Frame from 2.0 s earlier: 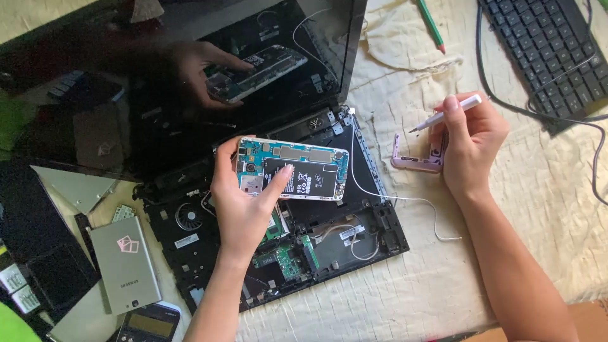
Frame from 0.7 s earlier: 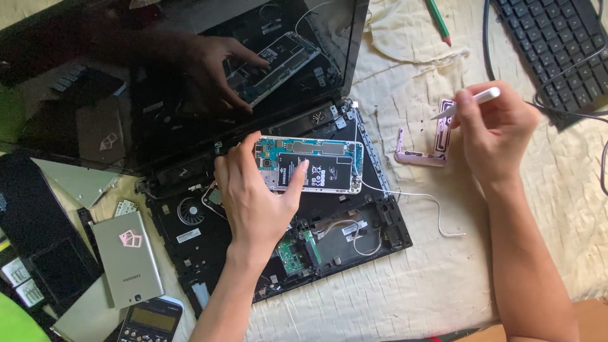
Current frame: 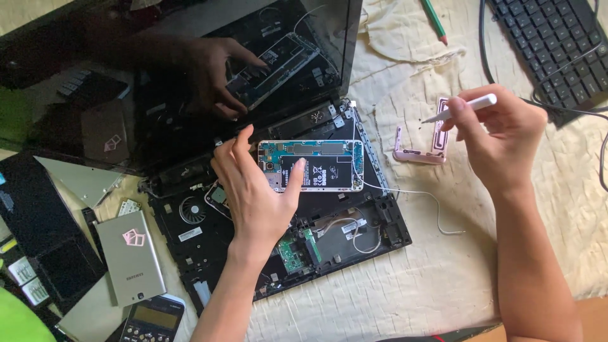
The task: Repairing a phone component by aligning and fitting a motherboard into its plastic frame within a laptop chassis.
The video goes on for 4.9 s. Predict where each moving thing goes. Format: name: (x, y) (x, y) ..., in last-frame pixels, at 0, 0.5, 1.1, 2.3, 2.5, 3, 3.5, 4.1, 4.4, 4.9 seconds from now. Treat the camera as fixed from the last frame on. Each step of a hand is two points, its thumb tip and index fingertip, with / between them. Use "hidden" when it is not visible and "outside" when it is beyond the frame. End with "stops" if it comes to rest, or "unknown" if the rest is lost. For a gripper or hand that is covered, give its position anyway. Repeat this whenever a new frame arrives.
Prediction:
white precision screwdriver: (458, 110) (413, 152) (358, 185) (415, 151) (376, 185) (368, 190) (372, 174) (364, 183) (368, 179) (362, 186)
left hand: (299, 162)/(252, 132) (306, 175)/(300, 160) (331, 186)/(327, 187) (328, 189)/(322, 172) (344, 205)/(335, 182) (345, 196)/(339, 197) (332, 186)/(321, 188) (327, 186)/(320, 192) (305, 179)/(306, 192) (330, 182)/(330, 186)
right hand: (451, 97)/(452, 107) (410, 146)/(404, 149) (361, 189)/(352, 178) (415, 134)/(412, 141) (372, 176)/(374, 185) (367, 185)/(361, 184) (378, 172)/(370, 169) (360, 190)/(364, 180) (367, 178)/(366, 178) (364, 187)/(360, 185)

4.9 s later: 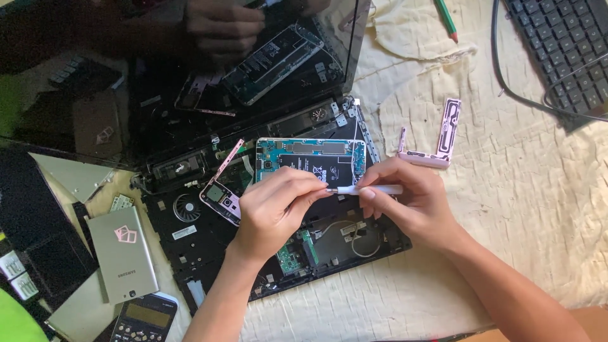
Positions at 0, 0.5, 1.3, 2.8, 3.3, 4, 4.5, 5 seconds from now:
left hand: (329, 185)/(330, 190) (324, 181)/(330, 175) (329, 186)/(332, 178) (327, 183)/(334, 180) (313, 182)/(315, 167) (328, 186)/(341, 178) (315, 183)/(333, 180) (331, 188)/(340, 182)

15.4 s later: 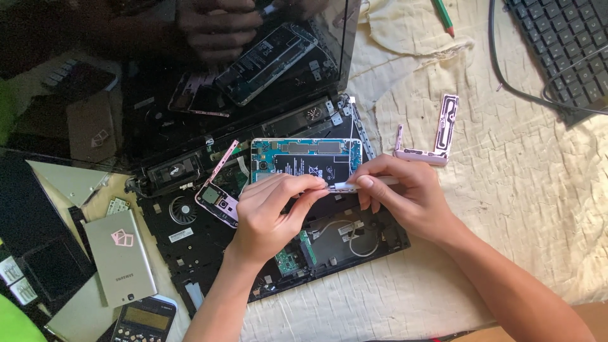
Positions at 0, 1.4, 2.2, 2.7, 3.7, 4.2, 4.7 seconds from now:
white precision screwdriver: (360, 184) (361, 189) (361, 190) (361, 191) (363, 194) stops
left hand: (326, 184)/(326, 182) (325, 188)/(328, 190) (331, 192)/(329, 197) (331, 192)/(327, 196) (334, 196)/(331, 201) (337, 199)/(333, 206) (337, 200)/(336, 207)
right hand: (362, 178)/(352, 185) (365, 183)/(350, 189) (367, 183)/(350, 189) (366, 183)/(349, 189) (361, 195)/(349, 193) (357, 200)/(348, 193) (356, 201)/(346, 197)

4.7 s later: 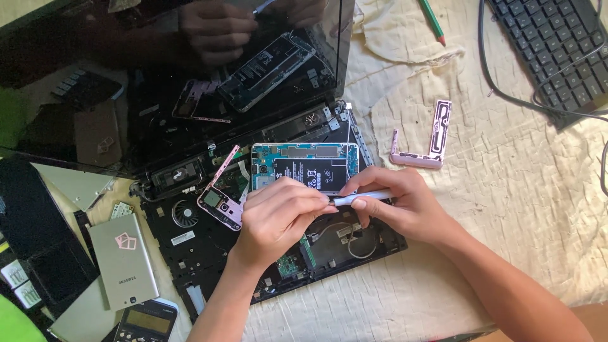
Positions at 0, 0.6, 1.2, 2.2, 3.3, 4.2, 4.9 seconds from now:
white precision screwdriver: (358, 199) (357, 198) (356, 196) (391, 156) (393, 156) (349, 168) (333, 154)
left hand: (334, 201)/(333, 207) (335, 199)/(336, 204) (338, 200)/(339, 199) (334, 188)/(336, 183) (336, 199)/(339, 175) (334, 200)/(342, 171) (332, 195)/(339, 172)
right hand: (353, 202)/(343, 198) (352, 202)/(342, 199) (349, 199)/(339, 197) (374, 162)/(383, 154) (391, 153)/(387, 154) (349, 179)/(363, 179) (336, 159)/(357, 161)

